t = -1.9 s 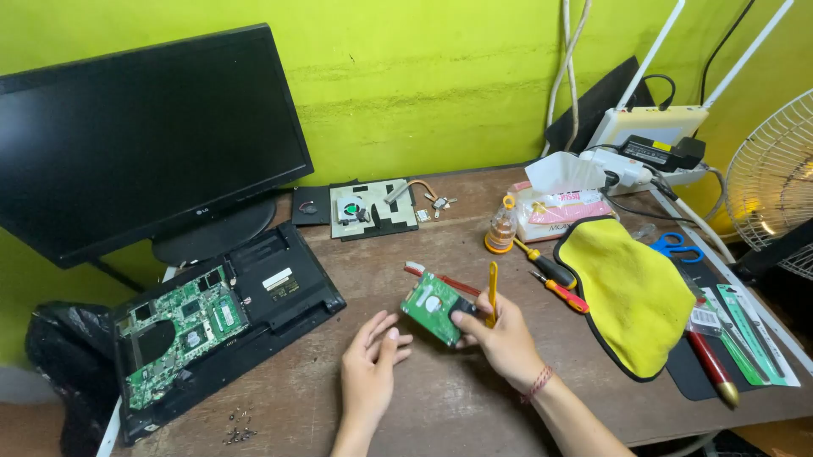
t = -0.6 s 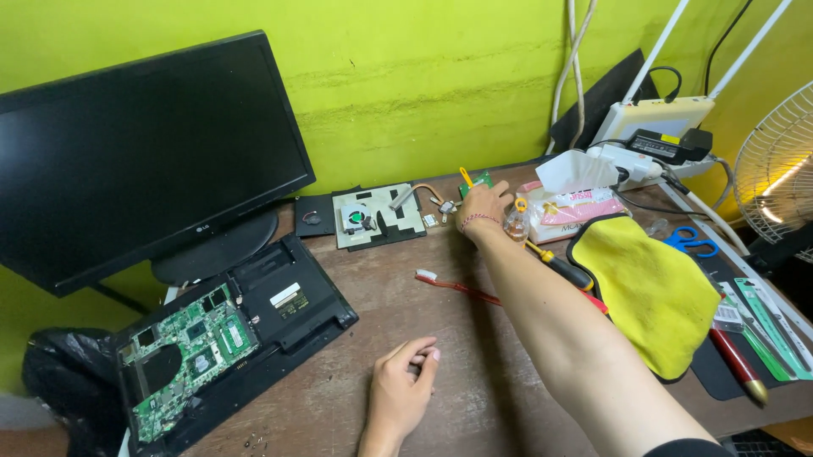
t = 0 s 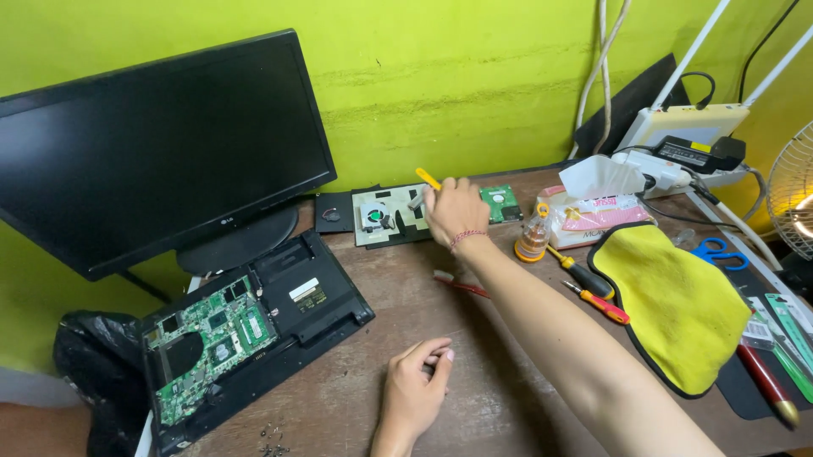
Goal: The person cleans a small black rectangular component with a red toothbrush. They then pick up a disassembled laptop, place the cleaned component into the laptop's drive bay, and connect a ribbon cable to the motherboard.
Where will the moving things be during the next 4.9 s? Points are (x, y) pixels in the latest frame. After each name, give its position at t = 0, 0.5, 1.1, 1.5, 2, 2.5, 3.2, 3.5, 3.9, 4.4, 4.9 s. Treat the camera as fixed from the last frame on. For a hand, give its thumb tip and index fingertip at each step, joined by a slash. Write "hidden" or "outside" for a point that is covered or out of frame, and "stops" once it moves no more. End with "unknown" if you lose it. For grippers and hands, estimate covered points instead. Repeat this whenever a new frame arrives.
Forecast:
small yellow brush: (431, 180) (452, 218) (548, 275) (583, 301) stops
red toothbrush: (467, 287) (467, 287) (467, 287) (480, 293) (576, 303) stops
black rectangular plastic cover: (333, 212) (333, 212) (333, 212) (333, 212) (333, 212) (333, 212) (333, 204) (333, 205) (330, 203) (367, 205) (452, 296)
left hand: (449, 353)/(454, 344) (446, 352)/(452, 343) (450, 354)/(454, 344) (447, 357)/(452, 345) (450, 356)/(452, 344) (433, 339)/(436, 331) (413, 332)/(419, 327) (416, 325)/(421, 324) (416, 325)/(421, 326) (418, 326)/(420, 327) (418, 319)/(412, 301)
right hand: (428, 184)/(444, 198) (477, 232)/(462, 221) (560, 293)/(568, 297) (498, 307)/(514, 303) (583, 328)/(602, 339) (481, 325)/(502, 323) (330, 233)/(321, 211) (329, 230)/(321, 214) (327, 215)/(321, 201) (392, 199)/(387, 189) (488, 280)/(471, 270)

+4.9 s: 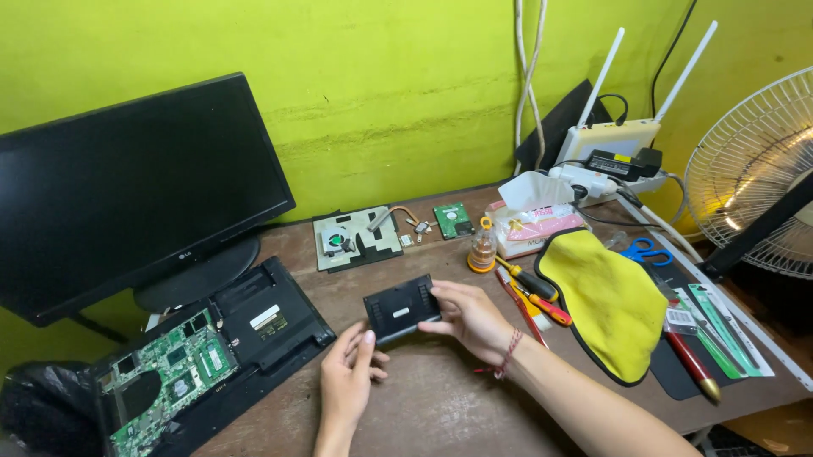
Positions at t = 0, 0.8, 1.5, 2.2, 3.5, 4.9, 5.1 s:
black rectangular plastic cover: (401, 310) (399, 344) (401, 349) (399, 358) (397, 356) (429, 354) (429, 354)
small coin battery with wires: hidden (466, 326) (478, 344) (476, 347) hidden (403, 224) (403, 224)
left hand: (370, 335)/(367, 318) (378, 363)/(376, 361) (378, 366)/(374, 362) (376, 369)/(377, 361) (374, 368)/(373, 356) (390, 357)/(394, 356) (389, 357)/(393, 354)
right hand: (431, 292)/(417, 284) (465, 333)/(462, 323) (482, 354)/(488, 343) (480, 358)/(485, 349) (404, 222)/(396, 223) (481, 341)/(470, 335) (489, 356)/(481, 351)

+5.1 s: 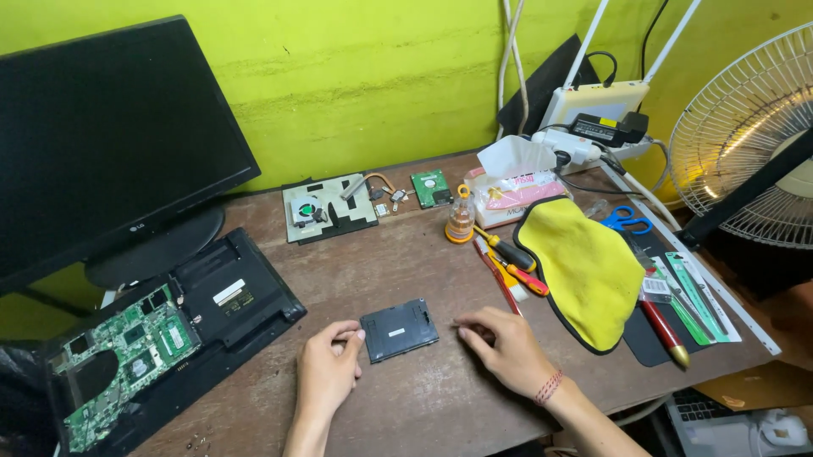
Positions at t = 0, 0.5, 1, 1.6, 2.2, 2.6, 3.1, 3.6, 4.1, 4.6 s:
red toothbrush: (502, 283) (495, 279) (462, 311) (453, 318) (450, 309) (442, 306) (433, 291) (420, 298) stops
black rectangular plastic cover: (399, 330) (395, 328) (386, 328) (387, 327) (386, 327) (386, 327) (382, 318) (375, 314) stops
left hand: (358, 333)/(363, 330) (383, 359)/(386, 354) (412, 364)/(411, 346) (417, 362)/(411, 348) (414, 358)/(410, 350) (420, 358)/(410, 349) (406, 355)/(398, 342) (396, 351)/(399, 350) stops
right hand: (461, 331)/(453, 326) (507, 294)/(515, 297) (477, 322)/(463, 303) (470, 324)/(453, 313) (468, 317)/(453, 303) (460, 311)/(445, 304) (433, 292)/(445, 293) (421, 302)/(430, 298) (423, 307)/(429, 302) (424, 309)/(430, 304)

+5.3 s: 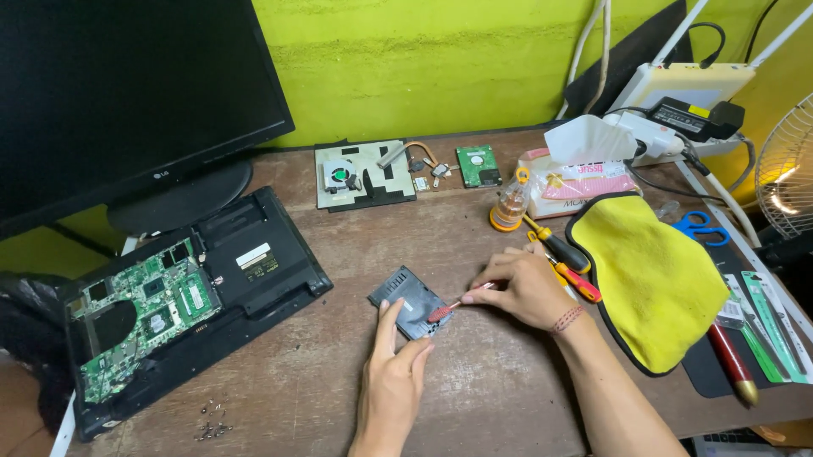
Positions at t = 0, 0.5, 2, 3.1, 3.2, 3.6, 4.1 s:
red toothbrush: (462, 301) (435, 303) (441, 276) (435, 280) (430, 293) (419, 301) (441, 263)
left hand: (430, 348)/(432, 342) (431, 348)/(433, 342) (412, 333)/(381, 305) (402, 334)/(367, 310) stops
right hand: (465, 302)/(471, 297) (434, 306)/(445, 296) (452, 282)/(453, 279) (445, 285)/(444, 284) (439, 296)/(435, 291) (429, 302)/(420, 295) (449, 264)/(444, 257)

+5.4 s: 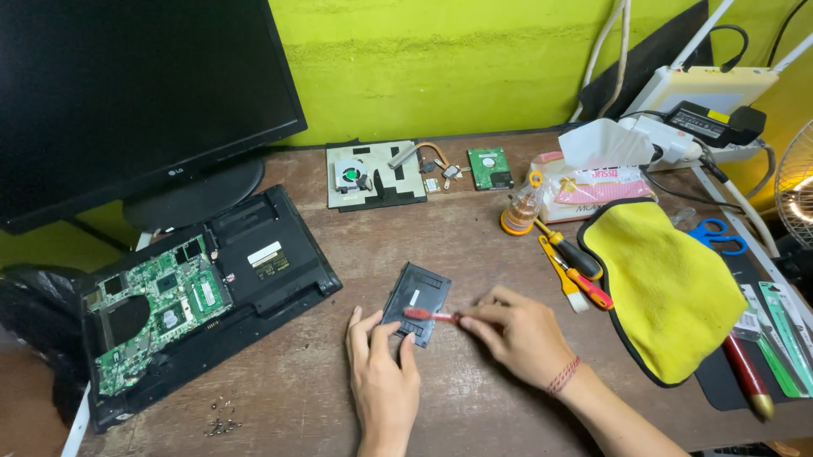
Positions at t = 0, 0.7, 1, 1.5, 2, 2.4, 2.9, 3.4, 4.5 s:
red toothbrush: (453, 317) (449, 309) (449, 311) (478, 295) (476, 290) (469, 293) (480, 288) (487, 277) (502, 270)
right hand: (463, 324)/(458, 316) (454, 316)/(459, 314) (455, 316)/(455, 310) (487, 301)/(486, 296) (484, 293)/(483, 287) (475, 295)/(477, 293) (485, 292)/(485, 289) (492, 281)/(495, 276) (508, 276)/(515, 277)

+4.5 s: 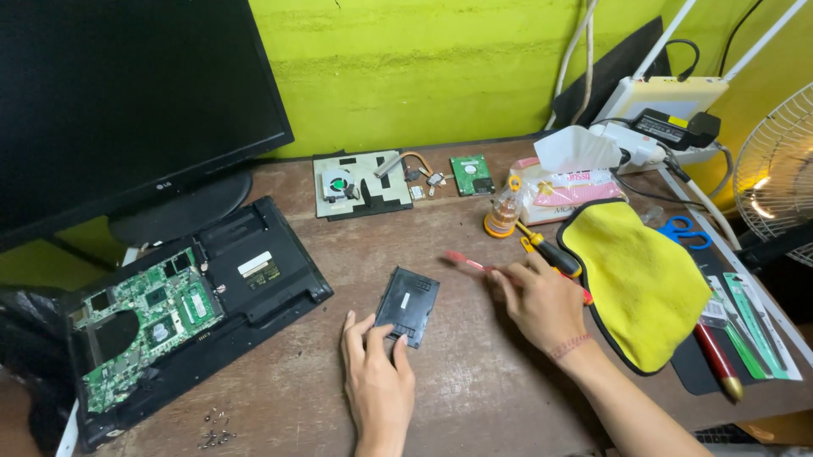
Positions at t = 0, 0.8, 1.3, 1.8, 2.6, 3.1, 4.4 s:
red toothbrush: (488, 270) (465, 282) (471, 286) (472, 283) (464, 269) (484, 288) (490, 284)
right hand: (493, 275)/(501, 277) (475, 286)/(472, 281) (480, 284)/(478, 283) (481, 282)/(476, 279) (473, 271)/(469, 267) (491, 287)/(490, 286) (503, 292)/(484, 289)

